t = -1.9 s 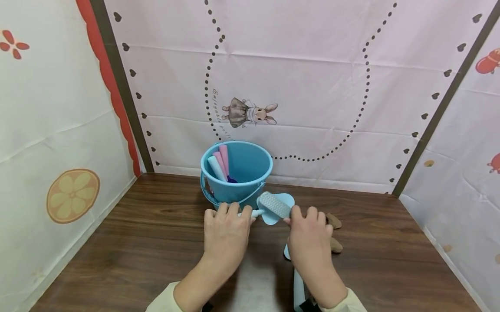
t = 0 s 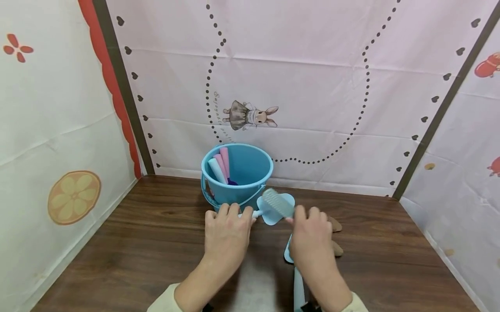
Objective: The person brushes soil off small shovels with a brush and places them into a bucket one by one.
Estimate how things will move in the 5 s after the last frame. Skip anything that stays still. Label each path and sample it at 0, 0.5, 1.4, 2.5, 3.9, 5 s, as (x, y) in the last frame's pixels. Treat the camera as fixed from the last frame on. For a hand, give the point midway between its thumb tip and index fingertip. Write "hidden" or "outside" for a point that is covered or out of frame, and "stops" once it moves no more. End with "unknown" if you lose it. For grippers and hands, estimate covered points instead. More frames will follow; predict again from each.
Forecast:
gray-blue scrub brush: (280, 205) (299, 197) (296, 193) (268, 211) (311, 190) (316, 188)
light blue toy shovel: (260, 213) (261, 214) (266, 222) (260, 224) (266, 223) (236, 174)
left hand: (244, 216) (243, 215) (254, 224) (253, 222) (254, 227) (220, 176)
right hand: (284, 218) (300, 212) (297, 212) (275, 224) (311, 207) (316, 205)

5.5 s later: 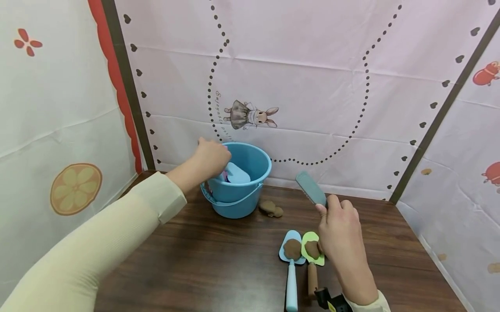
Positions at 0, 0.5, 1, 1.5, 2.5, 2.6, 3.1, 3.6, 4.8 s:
gray-blue scrub brush: (312, 189) (310, 189) (309, 190) (305, 192) (302, 192) (301, 192) (302, 191) (300, 193) (303, 190)
light blue toy shovel: (231, 171) (225, 172) (220, 172) (214, 173) stops
light blue toy shovel: (292, 268) (292, 268) (292, 268) (292, 268) (292, 268) (292, 268) (292, 268) (293, 253) (273, 209)
round brown soil lump: (292, 249) (292, 249) (292, 249) (292, 249) (292, 249) (292, 249) (292, 249) (294, 247) (282, 206)
left hand: (215, 163) (218, 170) (222, 169) (246, 186) (246, 210) (253, 216) (279, 269) (279, 283) (244, 214)
right hand: (311, 204) (309, 206) (308, 206) (304, 208) (301, 207) (302, 207) (303, 209) (300, 210) (304, 208)

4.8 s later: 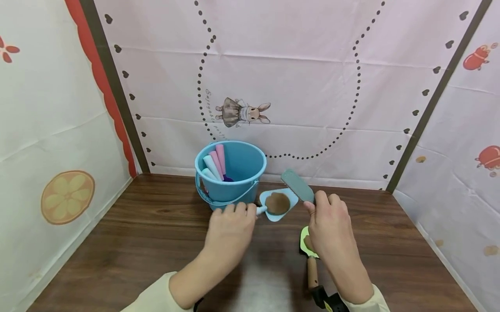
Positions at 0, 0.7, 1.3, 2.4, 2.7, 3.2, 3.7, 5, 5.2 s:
gray-blue scrub brush: (298, 186) (269, 200) (272, 199) (268, 199) (274, 196) (258, 203) (272, 197) (270, 197) (261, 204)
light blue toy shovel: (263, 209) (247, 198) (250, 199) (246, 202) (246, 202) (241, 205) (246, 203) (246, 208) (244, 209)
round brown soil lump: (277, 204) (268, 188) (271, 189) (264, 189) (264, 188) (261, 191) (265, 187) (272, 247) (272, 247)
left hand: (240, 213) (231, 202) (237, 202) (232, 205) (232, 206) (230, 207) (232, 208) stops
right hand: (300, 204) (273, 218) (275, 215) (272, 212) (277, 207) (263, 217) (275, 208) (274, 212) (266, 219)

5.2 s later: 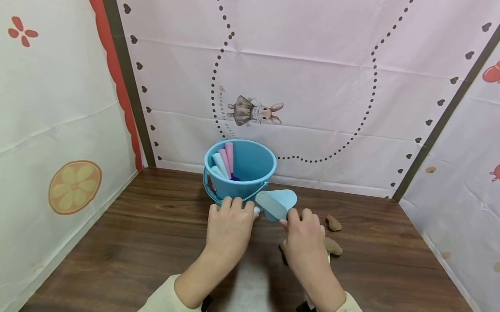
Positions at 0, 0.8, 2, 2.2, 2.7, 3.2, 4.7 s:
gray-blue scrub brush: (272, 205) (280, 203) (313, 189) (312, 189) (274, 204) (306, 189) (316, 184)
light blue toy shovel: (257, 210) (261, 207) (262, 205) (265, 206) (265, 212) (269, 211) (269, 216)
left hand: (244, 211) (245, 210) (247, 209) (253, 213) (255, 213) (256, 215) (257, 220)
right hand: (276, 221) (285, 217) (314, 206) (313, 208) (281, 219) (304, 207) (316, 199)

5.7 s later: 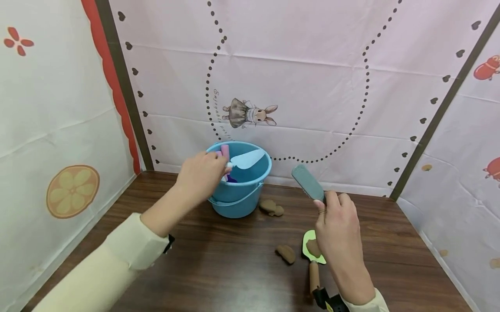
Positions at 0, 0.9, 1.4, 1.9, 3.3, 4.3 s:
light blue toy shovel: (233, 163) (231, 178) (227, 178) (223, 174) stops
green shovel with wooden handle: (313, 263) (313, 263) (313, 263) (313, 263) (313, 263) (313, 246)
left hand: (219, 164) (218, 167) (221, 165) (230, 190) (248, 218) (308, 277)

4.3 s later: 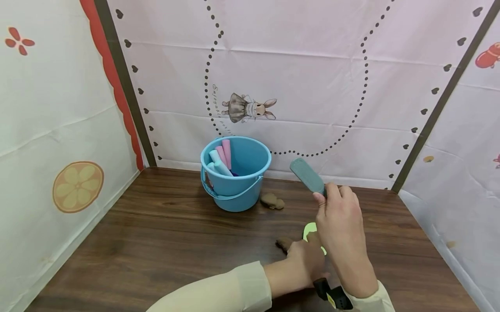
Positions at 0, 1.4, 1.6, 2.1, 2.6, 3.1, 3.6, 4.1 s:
gray-blue scrub brush: (308, 176) (311, 176) (309, 177) (288, 186) (264, 199) (273, 198) (296, 186) (272, 200)
green shovel with wooden handle: (312, 238) (290, 228) (282, 221) (265, 200) (255, 182) (256, 193) (258, 199) (260, 198)
irregular brown soil clump: (314, 240) (303, 230) (297, 221) (281, 205) (272, 185) (279, 188) (273, 194) (278, 191)
left hand: (308, 269) (273, 232) (268, 224) (247, 198) (234, 192) (241, 198) (242, 202) (245, 204)
right hand: (309, 193) (311, 193) (309, 193) (291, 202) (267, 216) (276, 213) (294, 203) (276, 214)

